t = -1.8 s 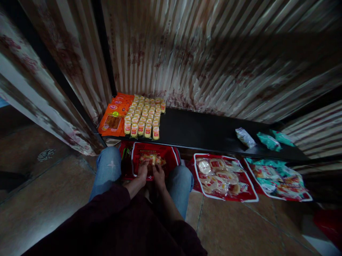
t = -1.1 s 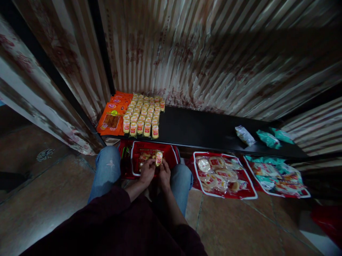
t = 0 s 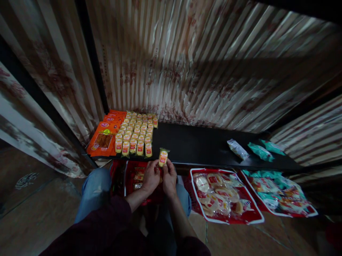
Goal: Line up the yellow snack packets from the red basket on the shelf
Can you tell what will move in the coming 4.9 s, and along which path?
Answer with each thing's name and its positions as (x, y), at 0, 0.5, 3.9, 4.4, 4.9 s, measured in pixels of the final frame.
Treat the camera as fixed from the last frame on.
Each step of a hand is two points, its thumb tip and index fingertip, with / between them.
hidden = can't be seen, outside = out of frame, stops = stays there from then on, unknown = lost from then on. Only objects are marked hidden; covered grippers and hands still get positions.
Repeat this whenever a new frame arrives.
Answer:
yellow snack packet with red label: (163, 158) (163, 144) (156, 126) stops
left hand: (156, 169)/(161, 162) (160, 158)/(162, 149) (160, 133)/(162, 131) (160, 132)/(161, 131) unknown
right hand: (165, 164)/(165, 158) (165, 149)/(165, 145) unknown

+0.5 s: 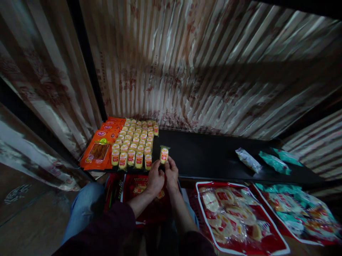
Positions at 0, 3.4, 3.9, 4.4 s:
yellow snack packet with red label: (164, 155) (157, 134) stops
left hand: (160, 172)/(163, 161) (161, 141)/(163, 139) (161, 141)/(162, 140) unknown

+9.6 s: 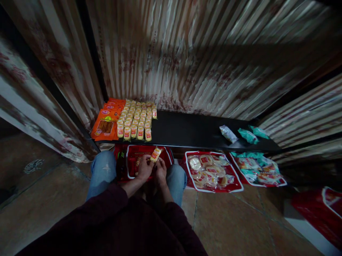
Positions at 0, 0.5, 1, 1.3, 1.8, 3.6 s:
yellow snack packet with red label: (156, 154) (154, 152) (155, 152) (155, 149) (152, 150) (150, 159)

